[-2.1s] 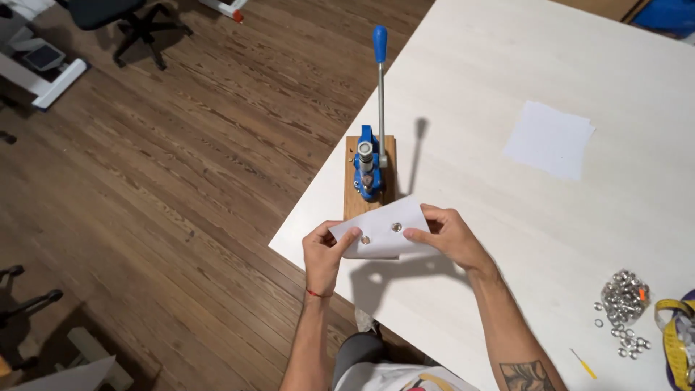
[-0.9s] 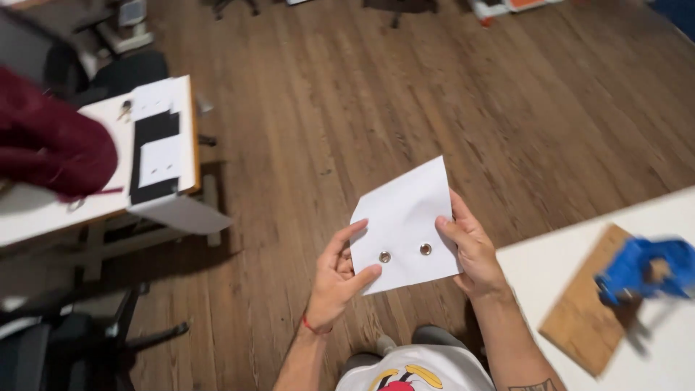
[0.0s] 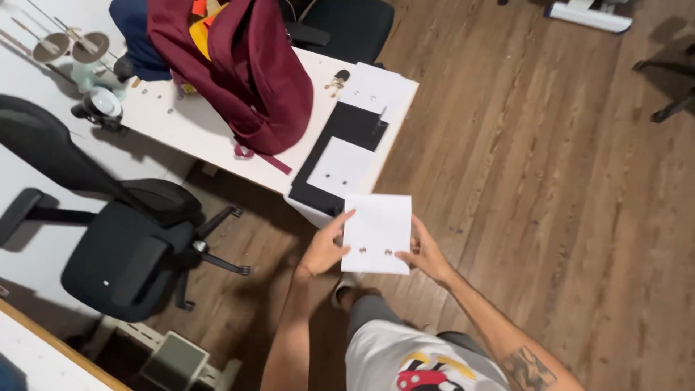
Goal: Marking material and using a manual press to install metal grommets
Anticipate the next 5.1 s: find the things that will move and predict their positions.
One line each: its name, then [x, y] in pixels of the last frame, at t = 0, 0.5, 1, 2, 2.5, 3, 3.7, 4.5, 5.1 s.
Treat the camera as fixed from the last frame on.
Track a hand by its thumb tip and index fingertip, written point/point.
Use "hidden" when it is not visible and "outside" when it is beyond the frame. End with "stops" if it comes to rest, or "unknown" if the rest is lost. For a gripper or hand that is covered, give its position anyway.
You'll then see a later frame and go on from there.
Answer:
white sheet with two grommets: [377, 234] [345, 172] [347, 171] hidden hidden hidden hidden hidden hidden
left hand: [351, 252]/[354, 209] [323, 177]/[333, 151] [318, 188]/[323, 169] outside outside outside outside outside outside
right hand: [394, 252]/[407, 212] [355, 188]/[377, 170] [354, 190]/[377, 177] outside outside outside outside outside outside

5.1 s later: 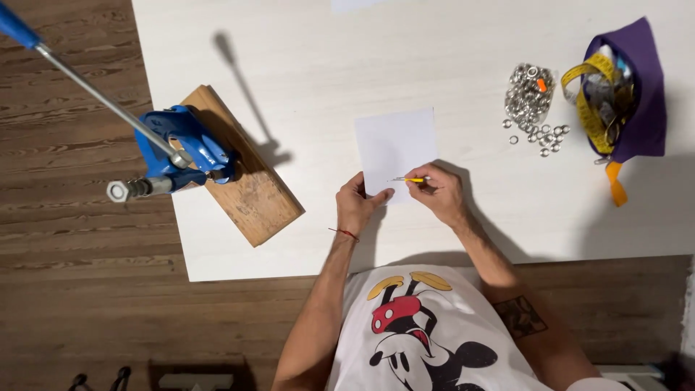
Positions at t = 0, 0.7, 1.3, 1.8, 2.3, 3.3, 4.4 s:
yellow seam ripper: [410, 179] [420, 175] [416, 178] [414, 181] [411, 178] [406, 182] [402, 192]
right hand: [407, 183]/[408, 174] [413, 177]/[412, 172] [408, 181]/[406, 177] [409, 182]/[407, 179] [412, 179]/[408, 176] [404, 183]/[401, 182] [400, 197]/[402, 192]

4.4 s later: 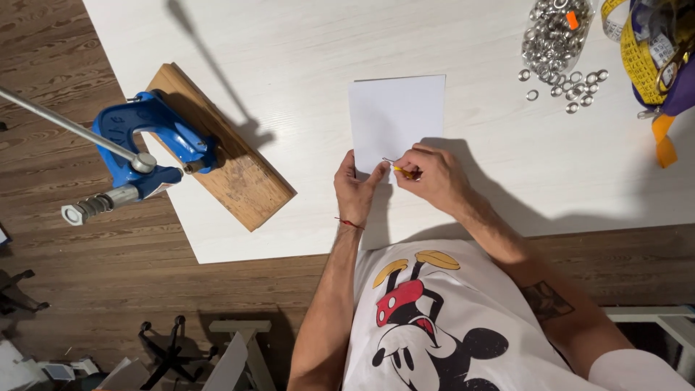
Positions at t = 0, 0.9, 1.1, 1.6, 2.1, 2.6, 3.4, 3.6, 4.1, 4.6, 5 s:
yellow seam ripper: [397, 168] [394, 169] [394, 169] [395, 168] [393, 166] [398, 162] [394, 145] [393, 147] [392, 149] [392, 147] [400, 137]
left hand: [394, 165]/[379, 155] [389, 162]/[381, 154] [389, 162]/[382, 155] [390, 164]/[382, 155] [390, 162]/[383, 154] [388, 157]/[381, 151] [376, 160]/[378, 157] stops
right hand: [396, 173]/[398, 167] [394, 174]/[398, 172] [393, 174]/[398, 171] [393, 171]/[397, 169] [390, 169]/[397, 167] [397, 166]/[396, 161] [394, 146]/[389, 149] [394, 146]/[386, 149] [390, 151]/[384, 155] [391, 152]/[387, 154] [400, 143]/[397, 141]

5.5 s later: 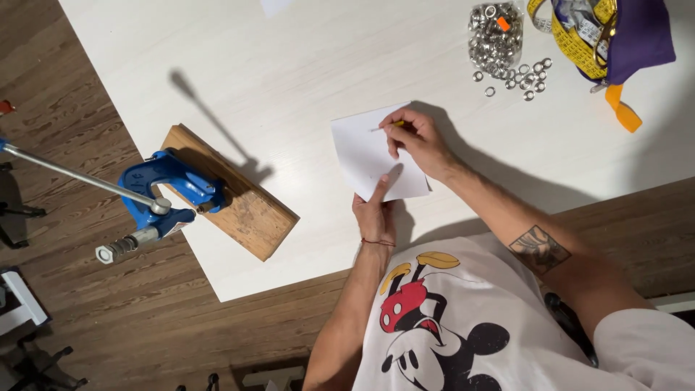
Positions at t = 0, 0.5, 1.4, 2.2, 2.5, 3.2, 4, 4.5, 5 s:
yellow seam ripper: [393, 125] [411, 151] [414, 174] [413, 174] [409, 174] [403, 172] [405, 182] stops
left hand: [388, 174]/[376, 175] [397, 184]/[391, 190] [395, 179]/[386, 177] [399, 172]/[384, 168] [397, 174]/[385, 171] [398, 177]/[387, 173] [394, 183]/[389, 182] [388, 187]/[386, 185] [389, 179]/[386, 203]
right hand: [387, 128]/[382, 126] [401, 154]/[403, 146] [406, 175]/[406, 171] [406, 175]/[406, 173] [408, 172]/[404, 171] [400, 172]/[399, 172] [400, 186]/[407, 184] [398, 183]/[406, 181] [399, 180]/[406, 179]

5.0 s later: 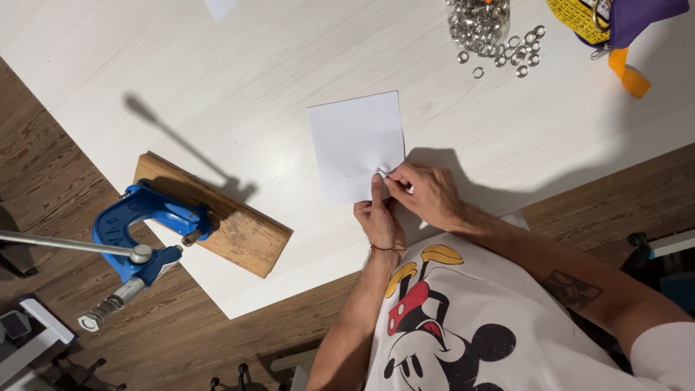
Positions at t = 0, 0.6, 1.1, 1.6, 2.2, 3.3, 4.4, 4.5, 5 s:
yellow seam ripper: [390, 178] [389, 175] [384, 172] [383, 173] [382, 172] [390, 149] [386, 154] [387, 153] [440, 113]
left hand: [377, 178]/[378, 202] [374, 168]/[372, 194] [371, 162]/[372, 187] [371, 166]/[369, 188] [372, 167]/[371, 186] [371, 176]/[374, 188] [368, 172]/[372, 183] [368, 170]/[371, 185] [377, 176]/[373, 193]
right hand: [387, 181]/[394, 179] [388, 179]/[394, 177] [383, 181]/[388, 174] [378, 180]/[388, 176] [378, 178]/[386, 176] [387, 155]/[385, 156] [381, 163]/[382, 162] [382, 162]/[382, 161] [432, 116]/[434, 105]

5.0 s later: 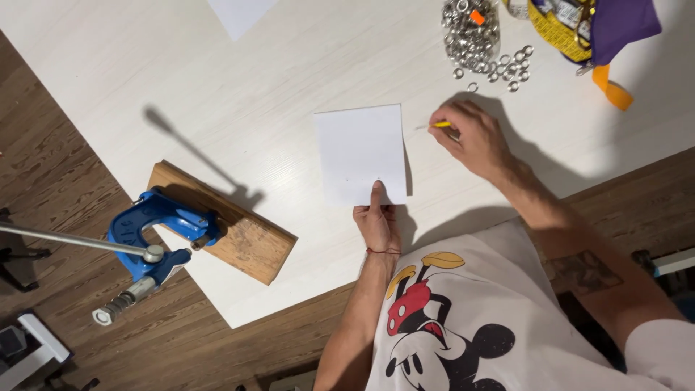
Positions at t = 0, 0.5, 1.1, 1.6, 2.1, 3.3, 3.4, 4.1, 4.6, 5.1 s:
plain white square sheet: [361, 155] [362, 155] [374, 181] [390, 196] [386, 203] [352, 180] [356, 183] [390, 205] [409, 227] [405, 243]
left hand: [378, 186]/[374, 203] [371, 189]/[374, 209] [364, 201]/[351, 193] [378, 217]/[381, 209] [351, 225]/[362, 225] [354, 210]/[359, 200] [360, 211]/[361, 199] [377, 232]/[375, 230] [379, 243]/[384, 232] [380, 247]/[375, 238]
right hand: [429, 128]/[430, 117] [414, 168]/[404, 160] [398, 167]/[392, 172] [398, 172]/[395, 173] [405, 177]/[401, 182] [458, 85]/[458, 73] [454, 79]/[456, 73] [450, 94]/[440, 84] [403, 152]/[396, 158] [396, 220]/[391, 204]

